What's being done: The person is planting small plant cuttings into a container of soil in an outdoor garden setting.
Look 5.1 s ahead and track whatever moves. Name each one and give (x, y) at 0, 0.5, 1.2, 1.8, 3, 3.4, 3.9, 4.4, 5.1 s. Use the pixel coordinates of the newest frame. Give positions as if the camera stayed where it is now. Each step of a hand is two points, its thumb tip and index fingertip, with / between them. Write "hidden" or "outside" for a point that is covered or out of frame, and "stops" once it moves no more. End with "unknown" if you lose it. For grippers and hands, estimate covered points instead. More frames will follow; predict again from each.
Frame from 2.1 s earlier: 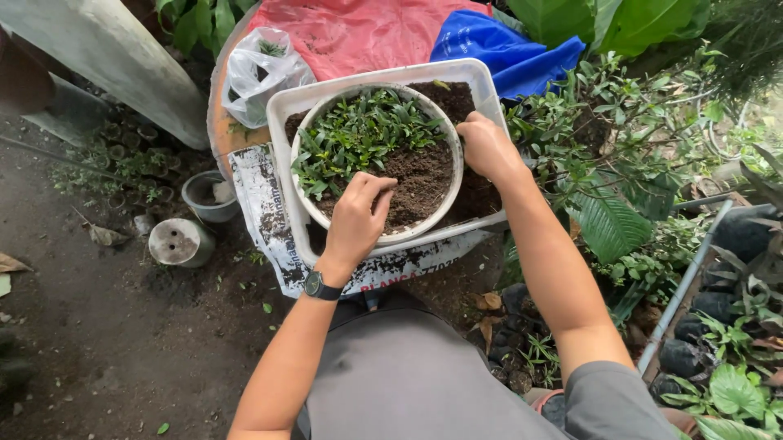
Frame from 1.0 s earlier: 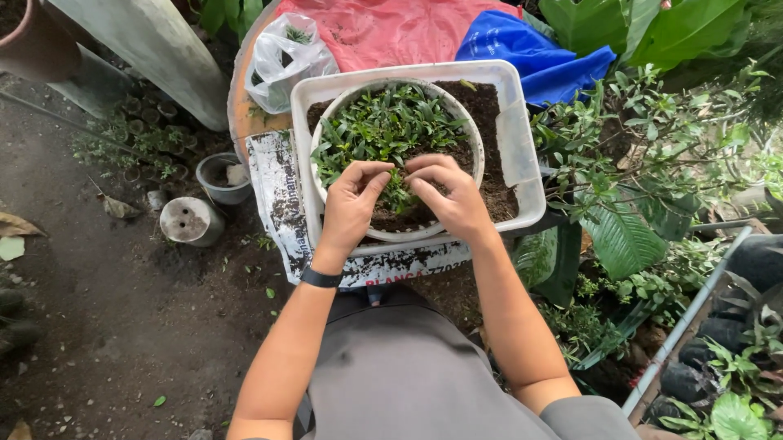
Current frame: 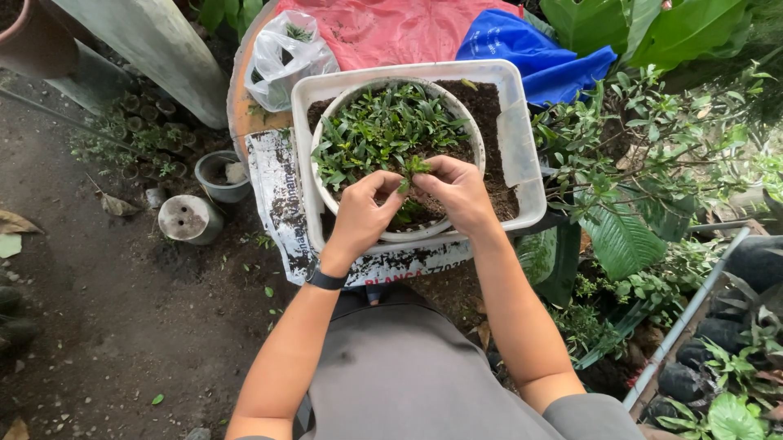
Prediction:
small green leafy cutting: (415, 166) (409, 173) (398, 168) (399, 164) (400, 162) (400, 158) (400, 157) (412, 170) (463, 132)
left hand: (404, 192)/(400, 182) (404, 189)/(397, 183) (398, 182)/(390, 178) (397, 180)/(397, 176) (398, 182)/(397, 179) (394, 179)/(397, 178) (397, 181)/(398, 175) (399, 186)/(401, 182) (409, 194)/(410, 182)
right hand: (419, 179)/(415, 170) (417, 183)/(416, 175) (403, 189)/(402, 175) (404, 175)/(406, 168) (415, 183)/(415, 169) (409, 182)/(408, 176) (462, 267)/(464, 258) (403, 187)/(405, 175) (455, 142)/(455, 128)

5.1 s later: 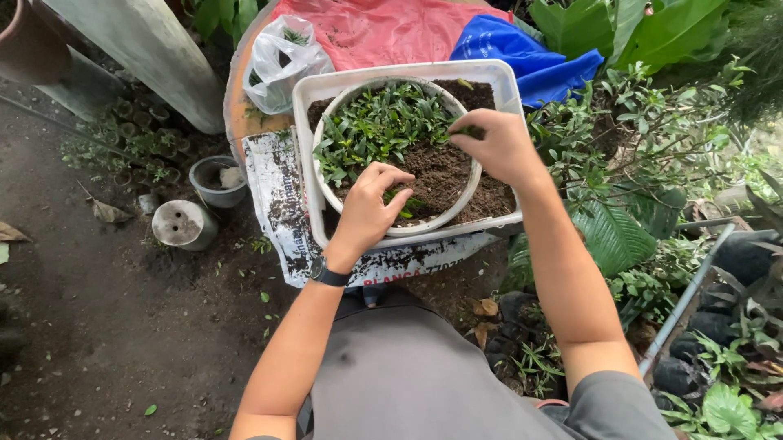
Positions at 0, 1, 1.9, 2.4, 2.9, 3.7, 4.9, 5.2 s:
small green leafy cutting: (460, 131) (411, 140) (410, 140) (404, 140) (413, 141) hidden hidden hidden
green leafy cutting: (404, 205) (404, 205) (404, 205) (404, 205) (404, 205) (404, 205) (411, 171) (405, 167)
left hand: (408, 191)/(409, 180) (404, 189)/(405, 181) (405, 190)/(404, 183) (405, 192)/(404, 185) (402, 189)/(404, 180) (394, 179)/(399, 173) (412, 189)/(400, 171) (405, 186)/(399, 171)
right hand: (452, 140)/(452, 127) (420, 148)/(417, 140) (419, 152)/(412, 141) (418, 152)/(416, 145) (441, 149)/(440, 139) (423, 164)/(414, 156) (419, 180)/(418, 174) (421, 179)/(417, 175)

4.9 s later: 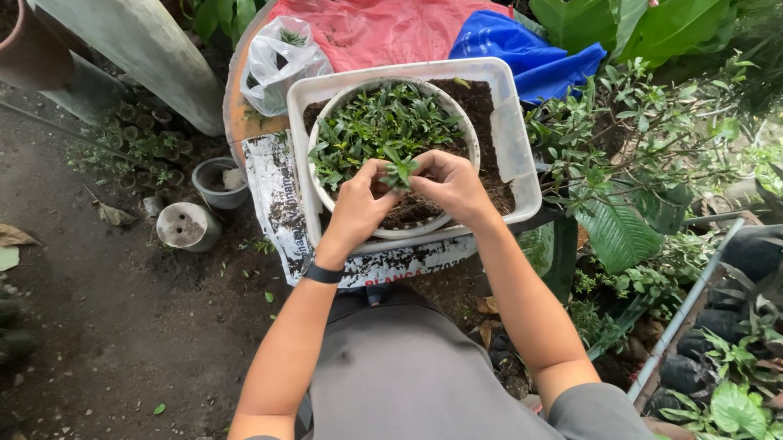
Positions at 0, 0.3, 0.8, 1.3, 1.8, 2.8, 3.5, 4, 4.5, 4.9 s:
green leafy cutting: (399, 171) (393, 167) (398, 164) (404, 163) (461, 137) (438, 141) (439, 139) (436, 136) stops
right hand: (410, 180)/(410, 174) (412, 179)/(408, 175) (408, 176)/(412, 176) (403, 179)/(407, 176) (452, 156)/(451, 148) (447, 148)/(447, 133) (446, 148)/(450, 135) (447, 150)/(447, 131) (444, 147)/(444, 138) (448, 154)/(441, 139)

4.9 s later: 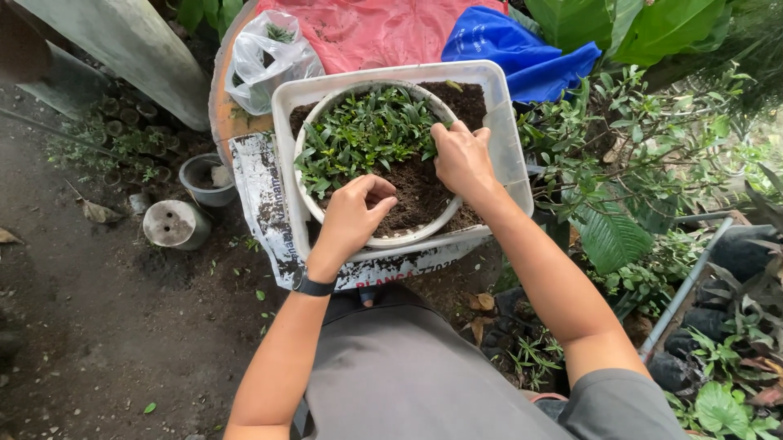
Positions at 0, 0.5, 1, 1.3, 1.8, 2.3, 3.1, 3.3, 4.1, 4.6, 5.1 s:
small yellow-green cutting: (239, 114) (239, 114) (239, 114) (239, 114) (239, 114) (239, 114) (239, 114) (239, 114) (239, 114) (239, 114) (329, 69)
left hand: (392, 200)/(390, 192) (391, 199)/(389, 191) (392, 200)/(389, 192) (385, 192)/(384, 184) (338, 188)/(337, 176) (329, 188)/(328, 177) (339, 192)/(340, 183) (324, 187)/(327, 179) (322, 185)/(323, 178) (372, 146)/(351, 110) (331, 101)/(329, 90)
right hand: (444, 158)/(438, 144) (447, 165)/(449, 150) (447, 186)/(439, 179) (431, 187)/(417, 171) (398, 223)/(387, 191) (356, 228)/(330, 218) (436, 203)/(425, 190) (414, 213)/(402, 188) (412, 187)/(409, 162) (426, 254)/(416, 231) (426, 289)/(412, 269)

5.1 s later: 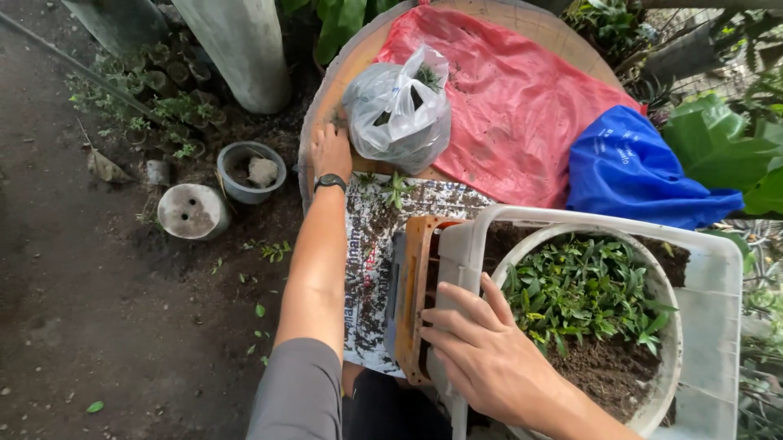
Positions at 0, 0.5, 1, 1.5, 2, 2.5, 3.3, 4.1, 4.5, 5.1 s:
broad-leaved pale green cutting: (396, 189) (396, 189) (412, 191) (343, 221) hidden (650, 422) (543, 338) (492, 290) (556, 337) (598, 327)
small yellow-green cutting: (338, 120) (327, 132) (314, 148) (294, 170) (451, 276) (436, 286) stops
left hand: (340, 143)/(338, 132) (386, 178)/(389, 161) (389, 183)/(396, 174) (312, 183)/(311, 170) (422, 255)/(427, 231) (436, 252)/(428, 234) (454, 252)/(448, 232) (443, 240)/(437, 226) (478, 275)/(473, 251) (498, 312)/(491, 297)
right hand: (440, 354)/(426, 332) (443, 345)/(428, 326) (444, 345)/(433, 334) (398, 292)/(397, 283) (487, 231)/(476, 217) (474, 260)/(474, 232) (466, 253)/(468, 241) (500, 327)/(497, 316) (538, 303)/(538, 283) (543, 272)/(546, 263)

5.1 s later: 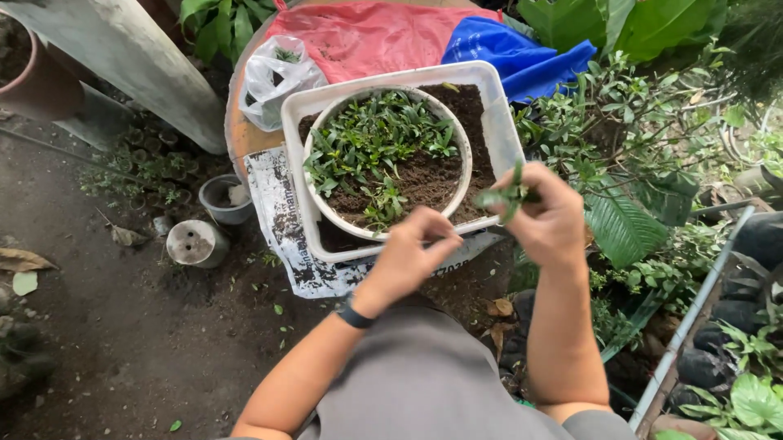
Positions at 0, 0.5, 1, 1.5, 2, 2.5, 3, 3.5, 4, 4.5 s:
broad-leaved pale green cutting: (508, 196) (435, 151) (414, 139) (414, 142) stops
left hand: (457, 243)/(450, 230) (404, 199)/(404, 177) (384, 197)/(383, 190) (384, 197)/(382, 192) (384, 198)/(382, 192) (382, 198)/(376, 172) (379, 202)/(373, 192) (363, 186)/(358, 179) (360, 185)/(361, 164) (391, 220)/(375, 194)
right hand: (494, 197)/(497, 187) (435, 155)/(440, 142) (424, 147)/(422, 126) (426, 149)/(421, 134) (427, 146)/(416, 136) (434, 170)/(435, 154) (398, 182)/(389, 163) (425, 200)/(413, 189) (400, 212)/(383, 205) (398, 207)/(392, 197)

